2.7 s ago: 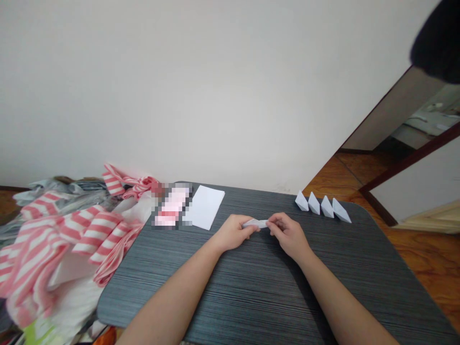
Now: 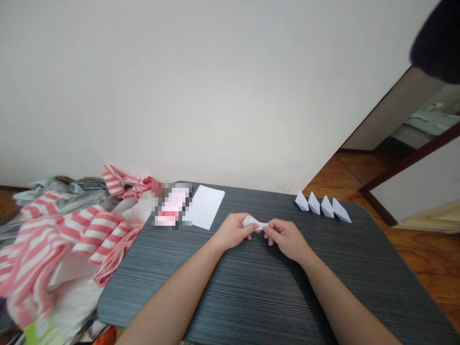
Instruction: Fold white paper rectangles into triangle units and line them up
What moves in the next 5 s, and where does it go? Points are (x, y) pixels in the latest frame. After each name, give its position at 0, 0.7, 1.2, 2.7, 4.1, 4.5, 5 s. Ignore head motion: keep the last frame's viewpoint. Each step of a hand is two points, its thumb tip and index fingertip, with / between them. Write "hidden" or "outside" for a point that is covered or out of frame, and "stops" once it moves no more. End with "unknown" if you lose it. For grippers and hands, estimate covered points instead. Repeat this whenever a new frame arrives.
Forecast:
folded white paper: (255, 224) (254, 223) (253, 223) (253, 229) (254, 226) (255, 222) (259, 215)
left hand: (257, 225)/(259, 229) (256, 223)/(259, 228) (255, 222)/(258, 227) (257, 227)/(258, 232) (256, 225)/(258, 230) (256, 221)/(257, 226) (252, 214)/(253, 209)
right hand: (266, 228)/(266, 236) (266, 227)/(261, 229) (268, 228)/(262, 227) (266, 229)/(260, 229) (265, 230)/(265, 237) (268, 227)/(268, 235) (272, 222)/(272, 230)

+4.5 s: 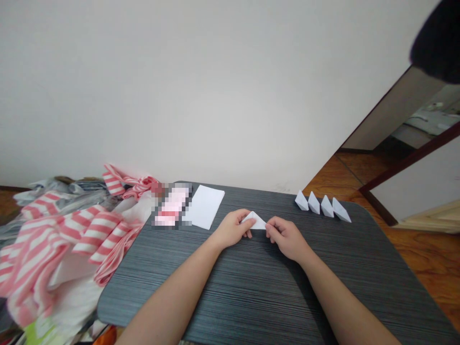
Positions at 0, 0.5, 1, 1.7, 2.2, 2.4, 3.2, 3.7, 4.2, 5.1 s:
left hand: (256, 220)/(257, 225) (252, 213)/(253, 208) (253, 218)/(255, 227) (258, 225)/(260, 209) (260, 227)/(260, 214) (265, 236)/(262, 222) (263, 231)/(260, 222) (260, 227)/(261, 218) (254, 220)/(257, 212) (258, 229)/(259, 225)
right hand: (268, 227)/(268, 235) (272, 221)/(272, 229) (275, 219)/(274, 227) (271, 224)/(273, 233) (268, 227)/(264, 218) (267, 227)/(263, 219) (268, 226)/(260, 221) (269, 226)/(262, 215) (272, 226)/(260, 217) (266, 227)/(265, 236)

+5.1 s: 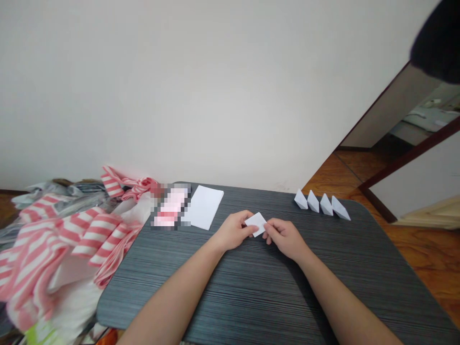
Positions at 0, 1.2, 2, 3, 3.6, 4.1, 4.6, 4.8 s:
folded white paper: (256, 224) (263, 232) (258, 226) stops
left hand: (258, 229)/(258, 224) (263, 238)/(263, 234) (256, 222)/(256, 233) (258, 224)/(257, 232) (255, 220)/(253, 232) (255, 221)/(256, 233) (259, 228)/(259, 233) (258, 227)/(260, 232)
right hand: (265, 226)/(265, 236) (268, 224)/(267, 231) (264, 226)/(268, 240) (265, 229)/(270, 242) (263, 236)/(259, 227) (266, 227)/(263, 232) (267, 226)/(264, 225) (267, 226)/(265, 222)

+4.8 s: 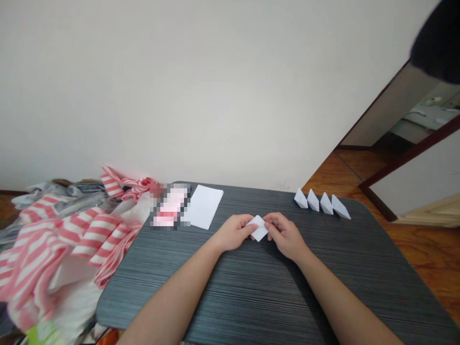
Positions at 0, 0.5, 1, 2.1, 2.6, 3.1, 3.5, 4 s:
right hand: (267, 226)/(264, 222) (267, 225)/(267, 234) (266, 226)/(267, 235) (265, 227)/(268, 237) (262, 229)/(265, 237) (264, 228)/(267, 236) (266, 225)/(268, 234) (268, 223)/(271, 236)

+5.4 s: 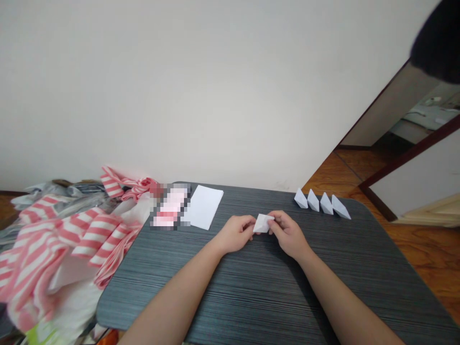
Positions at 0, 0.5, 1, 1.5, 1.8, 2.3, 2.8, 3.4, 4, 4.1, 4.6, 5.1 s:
folded white paper: (262, 224) (262, 232) (258, 227) (256, 229) (255, 231) (254, 229) (254, 229) (255, 225) stops
right hand: (270, 222)/(267, 219) (266, 226)/(263, 219) (266, 226)/(262, 217) (265, 228)/(259, 221) (265, 230)/(258, 224) (263, 234)/(257, 229) (261, 237)/(254, 233) (264, 229)/(262, 234) (265, 228)/(265, 237) stops

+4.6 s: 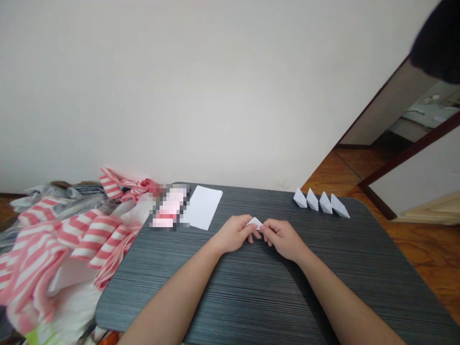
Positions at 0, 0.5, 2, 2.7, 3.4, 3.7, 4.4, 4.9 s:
right hand: (263, 228)/(264, 238) (261, 229)/(264, 238) (263, 229)/(268, 238) (262, 231)/(264, 240) (267, 224)/(268, 233) (267, 224)/(267, 233) (265, 227)/(261, 226) (263, 230)/(260, 231)

